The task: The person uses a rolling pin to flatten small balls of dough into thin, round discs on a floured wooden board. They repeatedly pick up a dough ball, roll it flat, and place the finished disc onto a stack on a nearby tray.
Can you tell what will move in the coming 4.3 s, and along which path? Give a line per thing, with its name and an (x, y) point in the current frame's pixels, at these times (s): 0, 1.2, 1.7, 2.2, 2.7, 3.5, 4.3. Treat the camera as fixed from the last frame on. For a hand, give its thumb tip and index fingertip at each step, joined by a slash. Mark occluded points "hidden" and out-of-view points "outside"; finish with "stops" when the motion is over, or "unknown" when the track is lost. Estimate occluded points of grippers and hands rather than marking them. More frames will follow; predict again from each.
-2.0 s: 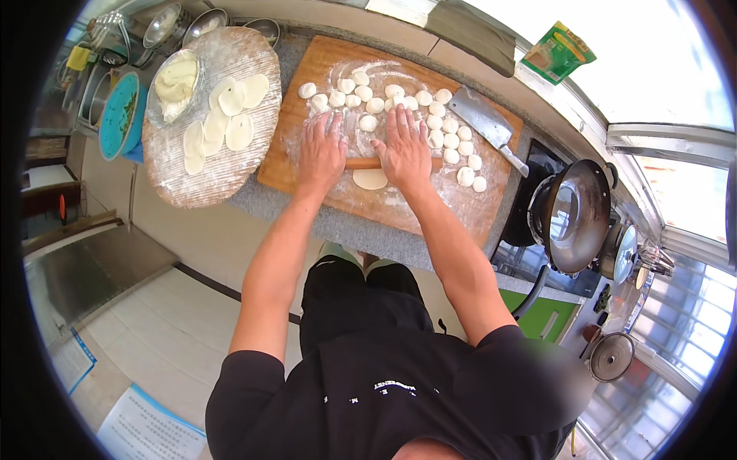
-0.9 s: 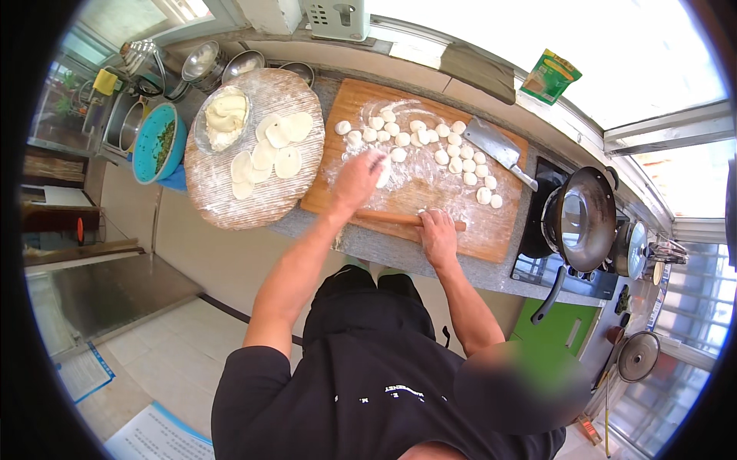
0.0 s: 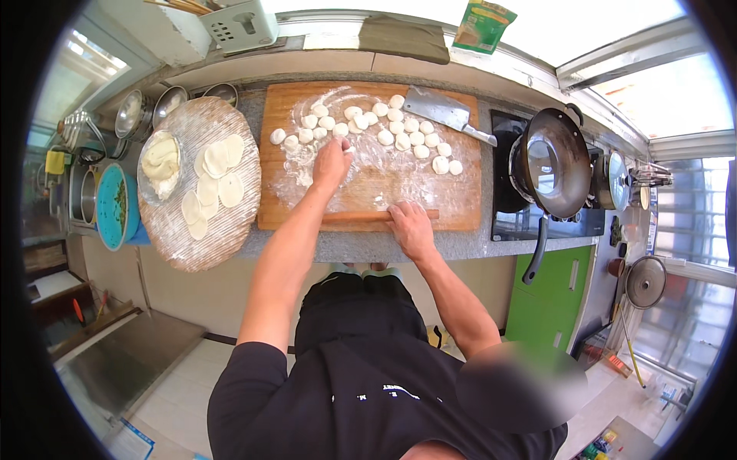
wooden rolling pin: (380, 215) (391, 200) (387, 179) (390, 198) (381, 213) (369, 187) (380, 207)
piece of white dough: (346, 145) (377, 187) (379, 183) (382, 197) (367, 194) stops
left hand: (355, 156)/(347, 148) (360, 172)/(350, 148) (364, 153)/(352, 124) (376, 212)/(387, 192) (346, 186)/(343, 183) (347, 171)/(332, 145) (358, 181)/(356, 179)
right hand: (390, 224)/(390, 210) (398, 212)/(402, 196) (385, 170)/(410, 141) (379, 210)/(402, 173) (402, 220)/(399, 208) (368, 179)/(389, 145) (375, 219)/(390, 182)

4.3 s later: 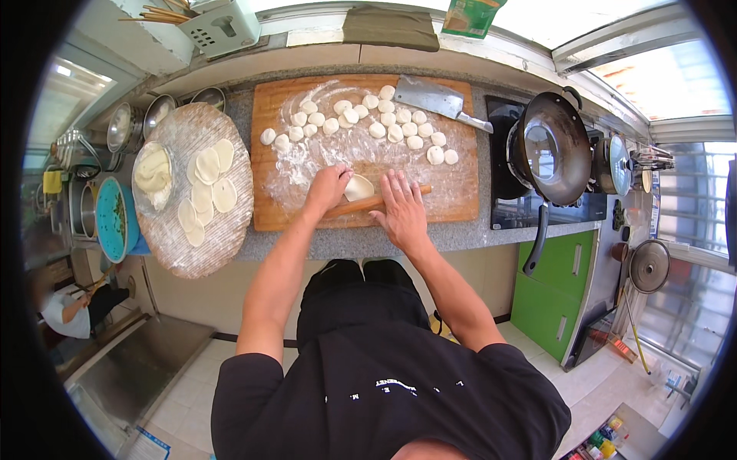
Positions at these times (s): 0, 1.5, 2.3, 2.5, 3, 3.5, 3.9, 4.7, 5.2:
wooden rolling pin: (375, 201) (373, 208) (375, 194) (373, 181) (374, 186) (374, 202) (361, 192) (358, 181) (367, 197)
piece of white dough: (358, 187) (208, 153) stops
piece of white dough: (282, 143) (308, 161) (359, 183) (358, 175) (356, 181) (348, 186) stops
left hand: (353, 176)/(351, 174) (314, 168)/(313, 156) (345, 178)/(333, 156) (344, 153)/(329, 128) (352, 180)/(349, 155) (336, 183)/(333, 185) (325, 194)/(307, 177) (350, 208)/(336, 180) (335, 177)/(331, 179)
right hand: (371, 213)/(385, 175) (387, 216)/(386, 200) (387, 204)/(389, 182) (378, 176)/(389, 146) (370, 180)/(385, 148) (385, 207)/(380, 195) (368, 195)/(361, 175) (344, 192)/(350, 145) (363, 213)/(367, 171)

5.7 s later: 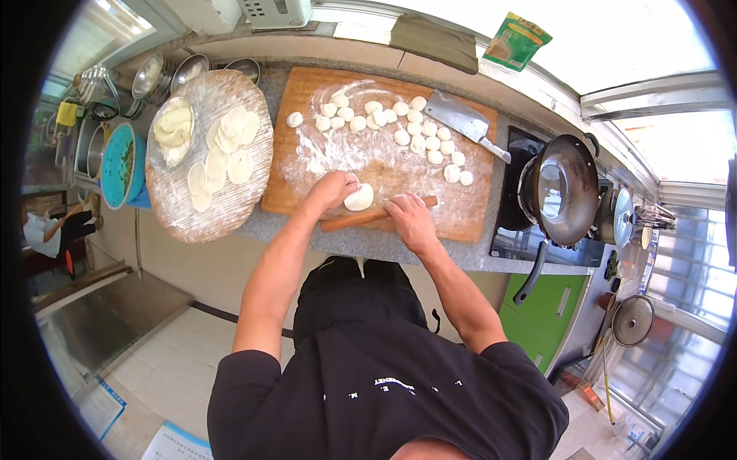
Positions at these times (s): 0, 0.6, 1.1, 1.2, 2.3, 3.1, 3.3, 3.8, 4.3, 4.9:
wooden rolling pin: (379, 214) (367, 179) (373, 192) (371, 198) (369, 210) (373, 216) (375, 219) (389, 219) (396, 219) (386, 199)
piece of white dough: (358, 198) (358, 192) (359, 194) (360, 195) (235, 96) (226, 99) stops
piece of white dough: (295, 120) (295, 120) (295, 120) (295, 120) (295, 120) (304, 129) (335, 149) hidden hidden (376, 188)
left hand: (358, 182)/(352, 185) (332, 159)/(316, 137) (360, 200)/(358, 183) (360, 206)/(362, 191) (236, 103)/(227, 91) (306, 136)/(305, 126) (336, 154)/(333, 143) (388, 160)/(385, 139) (406, 187)/(407, 153) (356, 183)/(347, 160)
right hand: (394, 214)/(387, 204) (363, 167)/(374, 135) (363, 200)/(381, 160) (362, 201)/(381, 161) (386, 218)/(384, 204) (386, 222)/(385, 209) (388, 225)/(386, 212) (404, 228)/(403, 215) (406, 226)/(405, 215) (397, 207)/(398, 189)

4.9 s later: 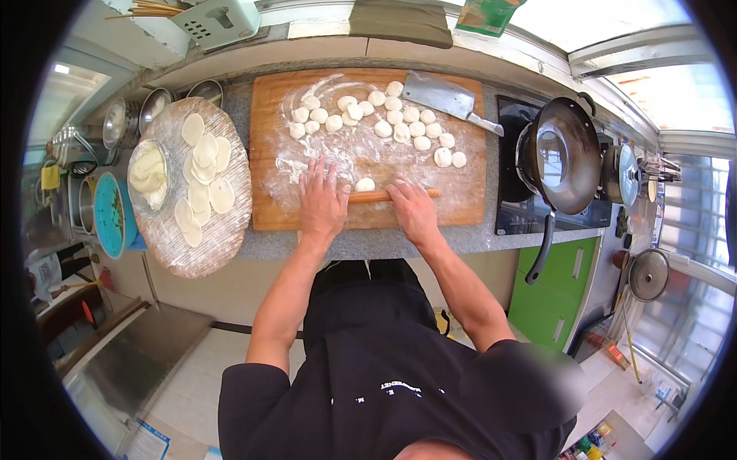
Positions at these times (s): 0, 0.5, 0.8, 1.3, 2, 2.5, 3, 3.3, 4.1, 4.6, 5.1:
wooden rolling pin: (378, 195) (373, 176) (376, 188) (378, 209) (357, 186) (355, 203) (354, 211) (360, 211) (366, 205) (379, 215) (378, 205)
piece of white dough: (365, 185) (361, 185) (366, 189) (341, 193) (339, 190) (335, 198) (334, 190) (318, 171) (176, 136) stops
piece of white dough: (297, 130) (297, 130) (297, 130) (297, 130) (297, 130) (297, 130) (297, 130) (297, 130) (301, 129) (340, 160) (350, 179)
left hand: (344, 184)/(331, 162) (339, 158)/(322, 130) (364, 205)/(363, 181) (330, 185)/(329, 184) (325, 137)/(311, 115) (335, 199)/(336, 169) (325, 176)/(326, 176) (308, 159)/(316, 160) (296, 132)/(289, 121) (339, 158)/(335, 150) (350, 178)/(347, 169)
right hand: (391, 201)/(389, 183) (366, 173)/(381, 134) (361, 201)/(382, 156) (384, 216)/(383, 200) (356, 170)/(375, 139) (342, 203)/(366, 166) (353, 218)/(359, 193) (365, 219)/(366, 202) (368, 216)/(369, 199) (380, 225)/(381, 207) (383, 214)/(380, 197)

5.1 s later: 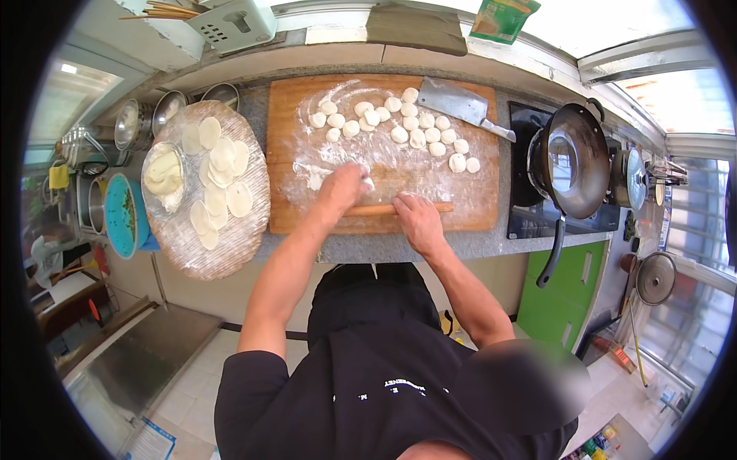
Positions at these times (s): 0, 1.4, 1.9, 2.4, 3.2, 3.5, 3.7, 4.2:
wooden rolling pin: (394, 209) (387, 178) (388, 200) (389, 197) (362, 193) (349, 168) (351, 175) (358, 181)
piece of white dough: (366, 184) (371, 178) (372, 199) (378, 194) (344, 186) (336, 179) (336, 186) (346, 188)
left hand: (366, 183)/(363, 174) (360, 145)/(343, 115) (370, 214)/(375, 194) (368, 196)/(368, 186) (322, 192)/(305, 179) (304, 159)/(284, 148) (316, 170)/(292, 154) (342, 191)/(339, 185)
right hand: (398, 218)/(396, 202) (379, 165)/(398, 131) (369, 215)/(390, 171) (389, 203)/(388, 188) (365, 197)/(358, 179) (332, 166)/(334, 126) (336, 173)/(339, 132) (339, 193)/(347, 147)

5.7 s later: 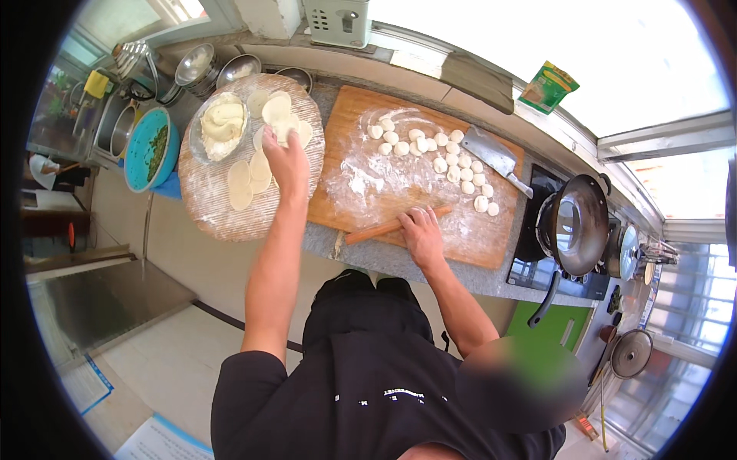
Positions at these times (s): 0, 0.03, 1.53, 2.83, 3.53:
wooden rolling pin: (398, 224) (399, 224) (416, 239) (426, 212) (428, 224)
piece of white dough: (385, 148) (385, 148) hidden (418, 214) (414, 216)
left hand: (292, 128)/(275, 123) (297, 133)/(276, 126) (443, 197)/(445, 166) (406, 192)/(398, 161) (412, 212)/(410, 209)
right hand: (404, 230)/(402, 216) (404, 230)/(402, 215) (411, 246)/(410, 233) (418, 200)/(443, 172) (409, 228)/(438, 198)

